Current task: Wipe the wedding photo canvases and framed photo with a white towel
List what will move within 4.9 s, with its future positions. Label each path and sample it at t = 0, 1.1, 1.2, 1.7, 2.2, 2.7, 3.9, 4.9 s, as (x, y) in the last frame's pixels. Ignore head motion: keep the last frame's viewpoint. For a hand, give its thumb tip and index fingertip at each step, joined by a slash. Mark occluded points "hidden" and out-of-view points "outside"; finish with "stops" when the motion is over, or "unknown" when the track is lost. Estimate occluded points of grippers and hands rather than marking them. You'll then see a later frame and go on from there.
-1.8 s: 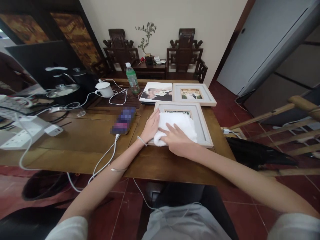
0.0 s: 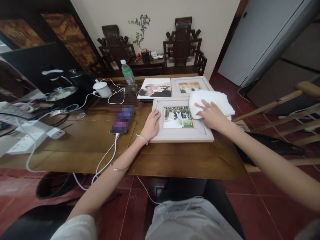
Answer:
folded white towel: (211, 106) (220, 127) (219, 128) (194, 131) (208, 108) (218, 134) (195, 133) (191, 130)
left hand: (156, 122)/(163, 114) (156, 121)/(162, 114) (156, 121)/(162, 114) (158, 120)/(162, 114) (158, 119)/(162, 114) (159, 119)/(162, 113) stops
right hand: (207, 115)/(198, 117) (209, 140)/(200, 140) (206, 142)/(198, 140) (185, 144)/(180, 145) (207, 119)/(195, 117) (217, 152)/(200, 150) (195, 146)/(180, 144) (194, 144)/(176, 141)

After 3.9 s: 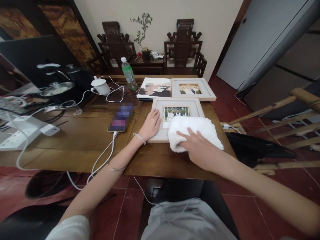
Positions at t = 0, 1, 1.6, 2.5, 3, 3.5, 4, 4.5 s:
folded white towel: (194, 134) (190, 131) (189, 114) (176, 98) (209, 108) (209, 110) (214, 124) (193, 107)
left hand: (160, 119)/(162, 113) (160, 119)/(162, 114) (160, 120)/(162, 113) (157, 121)/(161, 109) (155, 123)/(162, 114) stops
right hand: (193, 147)/(179, 145) (192, 145)/(175, 142) (188, 126)/(175, 124) (170, 108)/(166, 108) (204, 119)/(196, 119) (207, 121)/(196, 120) (214, 136)/(201, 138) (192, 118)/(180, 115)

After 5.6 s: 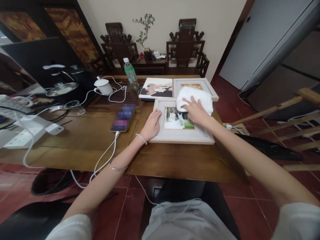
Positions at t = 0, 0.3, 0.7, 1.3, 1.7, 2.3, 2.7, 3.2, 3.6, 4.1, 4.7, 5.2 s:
folded white towel: (194, 101) (197, 120) (180, 122) (182, 125) (193, 128) (219, 127) (208, 104) (202, 137) (192, 95) (197, 136) (191, 103) (190, 127)
left hand: (156, 122)/(163, 113) (157, 121)/(163, 113) (161, 116)/(162, 110) (161, 115)/(163, 109) (159, 120)/(164, 113) stops
right hand: (192, 114)/(181, 109) (194, 131)/(182, 129) (175, 135)/(165, 133) (178, 137)/(171, 138) (180, 141)/(177, 141) (210, 139)/(201, 139) (205, 116)/(195, 115) (212, 149)/(191, 149) (192, 110)/(180, 105) (199, 150)/(181, 148) (189, 115)/(178, 112) (190, 139)/(174, 136)

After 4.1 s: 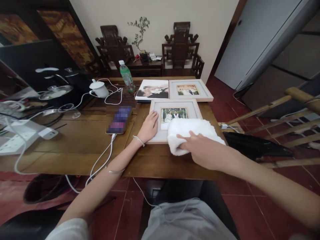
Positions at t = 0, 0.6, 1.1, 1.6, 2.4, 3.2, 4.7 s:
folded white towel: (194, 136) (187, 104) (186, 127) (188, 110) (171, 106) (173, 99) (216, 128)
left hand: (157, 121)/(160, 115) (157, 121)/(160, 115) (157, 121)/(161, 115) (157, 121)/(161, 115) (157, 115)/(158, 106) (158, 120)/(160, 114) (153, 124)/(160, 116)
right hand: (196, 149)/(178, 148) (185, 116)/(175, 113) (187, 139)/(171, 136) (186, 122)/(174, 120) (165, 118)/(159, 117) (167, 109)/(162, 108) (214, 139)/(199, 138)

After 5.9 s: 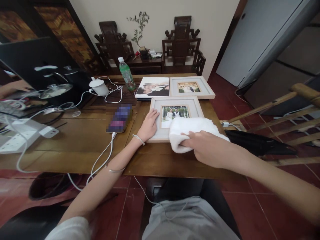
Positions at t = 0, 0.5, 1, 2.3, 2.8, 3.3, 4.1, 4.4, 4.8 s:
folded white towel: (195, 134) (189, 97) (190, 130) (185, 98) (180, 128) (173, 101) (193, 125) (179, 125) (220, 122)
left hand: (154, 123)/(162, 113) (153, 122)/(161, 114) (156, 121)/(161, 113) (156, 120)/(161, 113) (159, 115)/(161, 111) (158, 112)/(158, 106) (159, 117)/(161, 112) stops
right hand: (197, 145)/(183, 146) (187, 109)/(176, 106) (193, 144)/(176, 141) (182, 112)/(171, 107) (179, 141)/(164, 143) (163, 113)/(159, 111) (182, 137)/(175, 139) (166, 137)/(165, 138) (214, 135)/(203, 135)

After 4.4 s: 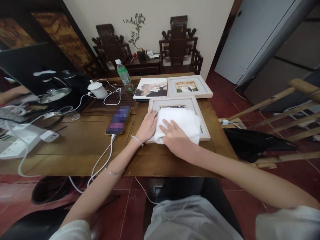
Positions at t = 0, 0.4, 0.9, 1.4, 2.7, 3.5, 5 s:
folded white towel: (178, 125) (218, 121) (204, 101) (212, 116) (210, 107) (191, 104) (184, 120)
left hand: (158, 118)/(159, 113) (158, 119)/(160, 113) (156, 119)/(159, 113) (157, 120)/(160, 115) (153, 123)/(160, 115) (152, 123)/(160, 114) (155, 121)/(159, 113)
right hand: (166, 138)/(164, 138) (213, 134)/(202, 134) (202, 112)/(193, 112) (210, 131)/(198, 130) (205, 119)/(197, 120) (187, 115)/(180, 115) (185, 132)/(170, 131)

